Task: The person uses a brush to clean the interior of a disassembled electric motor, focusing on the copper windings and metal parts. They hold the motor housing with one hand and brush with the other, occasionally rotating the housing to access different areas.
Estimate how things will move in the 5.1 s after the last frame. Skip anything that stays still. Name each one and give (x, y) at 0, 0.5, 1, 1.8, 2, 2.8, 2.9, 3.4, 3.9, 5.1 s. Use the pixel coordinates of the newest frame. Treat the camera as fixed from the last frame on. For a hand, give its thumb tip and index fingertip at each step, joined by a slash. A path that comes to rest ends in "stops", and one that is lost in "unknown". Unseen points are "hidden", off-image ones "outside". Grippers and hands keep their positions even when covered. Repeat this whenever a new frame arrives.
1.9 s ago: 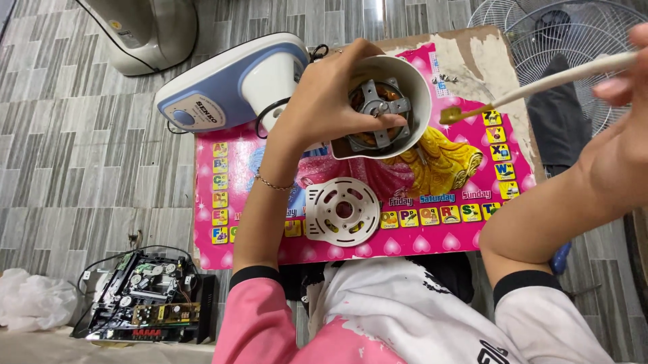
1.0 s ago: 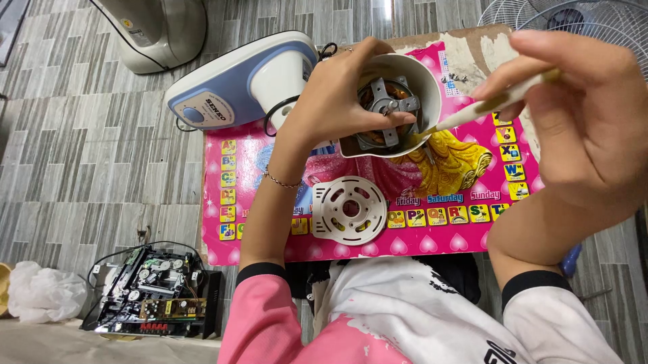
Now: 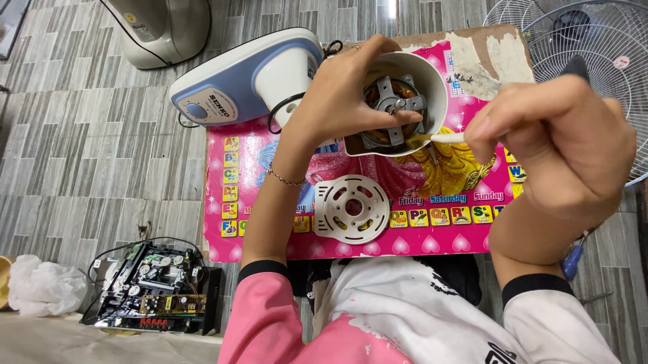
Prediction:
white toothbrush with yellow ends: (454, 138) (454, 113) (423, 141) (414, 152) (426, 155) stops
left hand: (415, 120)/(393, 54) (415, 113)/(395, 54) stops
right hand: (496, 122)/(496, 121) (493, 63)/(472, 68) (464, 135)/(451, 142) (430, 191)/(409, 162) (470, 181)/(483, 166) (306, 300)/(324, 339) (307, 305)/(322, 338) (306, 314)/(306, 310) (296, 330)/(263, 304) (219, 319)/(237, 348)

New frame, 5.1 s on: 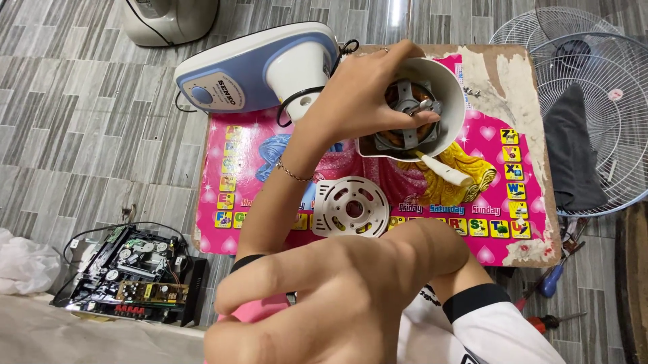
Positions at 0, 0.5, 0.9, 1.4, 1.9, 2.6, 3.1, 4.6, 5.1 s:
white toothbrush with yellow ends: (440, 168) (440, 168) (440, 168) (440, 168) (440, 168) (440, 168) (486, 136) (495, 149) (494, 150)
left hand: (433, 121)/(415, 63) (433, 119)/(410, 64) (431, 118)/(412, 58) (433, 118)/(410, 58) (431, 114)/(409, 56) (433, 117)/(413, 59) (416, 118)/(414, 52) (432, 156)/(425, 55) (434, 158)/(425, 57)
right hand: (242, 316)/(261, 348) (220, 309)/(234, 354) (172, 336)/outside (205, 337)/outside (196, 328)/(218, 350) outside (423, 135)/(415, 102) (413, 285)/(385, 292) (359, 245)/(351, 254)

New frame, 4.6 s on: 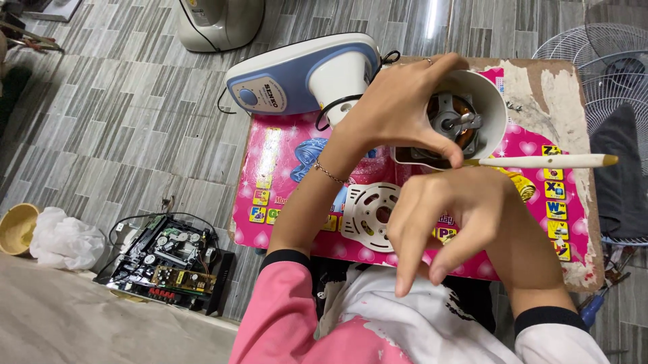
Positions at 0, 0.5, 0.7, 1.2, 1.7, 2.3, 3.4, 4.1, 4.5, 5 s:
white toothbrush with yellow ends: (532, 162) (531, 163) (534, 166) (523, 164) (527, 167) (543, 147) (470, 178) (467, 181) (493, 177) (468, 187)
left hand: (462, 166)/(457, 70) (465, 168)/(457, 72) (468, 153)/(455, 76) (447, 163)/(454, 70) (443, 129)/(448, 73) (452, 142)/(451, 71) (463, 150)/(448, 82) (459, 133)/(449, 76) (461, 129)/(448, 77) (461, 136)/(449, 78)
right hand: (434, 283)/(406, 286) (384, 242)/(375, 248) (387, 219)/(381, 215) (373, 242)/(373, 242) (424, 216)/(426, 220) (423, 228)/(388, 223) (492, 205)/(468, 182) (490, 215)/(476, 192) (519, 207)/(509, 187) (488, 228)/(474, 215)

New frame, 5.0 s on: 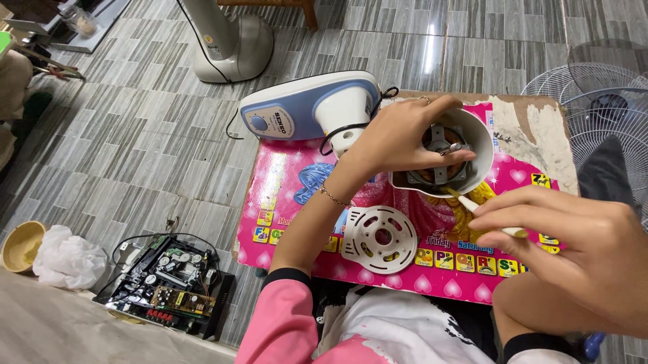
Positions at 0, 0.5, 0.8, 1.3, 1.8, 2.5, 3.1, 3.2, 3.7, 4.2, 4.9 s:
white toothbrush with yellow ends: (475, 208) (476, 191) (473, 193) (460, 203) (488, 198) (409, 180) (399, 174) (397, 171) (416, 174) (401, 171) (402, 170)
left hand: (469, 159)/(457, 106) (322, 49)/outside outside/(209, 13) (450, 188)/(469, 105) (455, 155)/(470, 108) (460, 149)/(470, 93) (460, 148)/(468, 89) (460, 145)/(469, 87) stops
right hand: (495, 247)/(482, 233) (499, 202)/(487, 201) (493, 204)/(480, 202) (479, 223)/(464, 220) (510, 217)/(502, 208) (402, 189)/(406, 177) (392, 175)/(415, 182) (389, 174)/(405, 181) (432, 172)/(432, 171) (393, 174)/(412, 180) (394, 173)/(414, 179)

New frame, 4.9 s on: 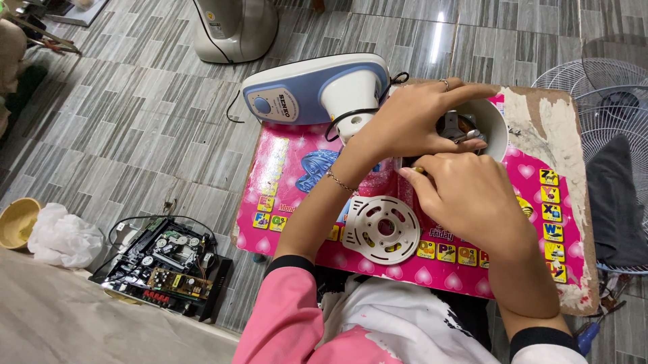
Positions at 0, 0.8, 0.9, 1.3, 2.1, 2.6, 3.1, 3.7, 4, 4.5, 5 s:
white toothbrush with yellow ends: (418, 170) (420, 143) (422, 140) (413, 149) (419, 146) (419, 145) (417, 153) (435, 162) (442, 168) (448, 174) (416, 170)
left hand: (478, 147)/(494, 90) (368, 114)/(380, 34) (275, 117)/(297, 57) outside (393, 166)/(400, 32) (408, 163)/(448, 82) (400, 173)/(446, 79) (395, 175)/(445, 80) (394, 175)/(442, 83) stops
right hand: (410, 171)/(429, 180) (415, 151)/(431, 159) (415, 150)/(430, 156) (408, 157)/(426, 159) (418, 155)/(430, 160) (412, 152)/(416, 164) (418, 153)/(414, 153) (456, 159)/(442, 157) (473, 169)/(455, 162) (480, 183)/(457, 171) (424, 172)/(419, 175)

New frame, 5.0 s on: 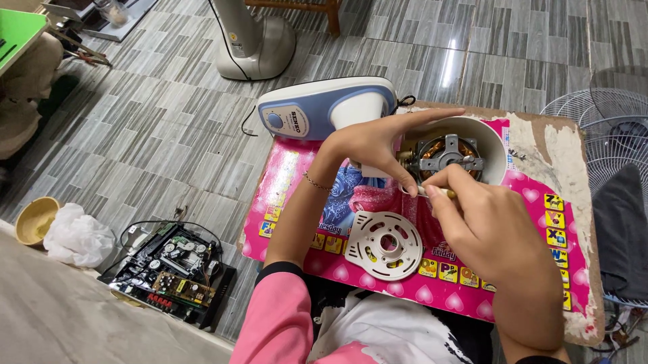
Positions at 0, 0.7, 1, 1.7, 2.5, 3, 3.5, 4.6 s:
white toothbrush with yellow ends: (430, 192) (427, 191) (420, 192) (461, 211) (416, 194) (415, 192) (444, 204) (411, 191)
left hand: (408, 198)/(460, 113) (407, 197)/(456, 112) (409, 198)/(458, 115) (429, 160)/(454, 114) (432, 150)/(455, 118) (434, 150)/(450, 122) stops
right hand: (438, 195)/(434, 197) (426, 195)/(433, 196) (424, 194)/(430, 197) (530, 244)/(502, 222) (420, 202)/(419, 190) (424, 193)/(425, 192) (470, 210)/(465, 201) (411, 197)/(415, 199)

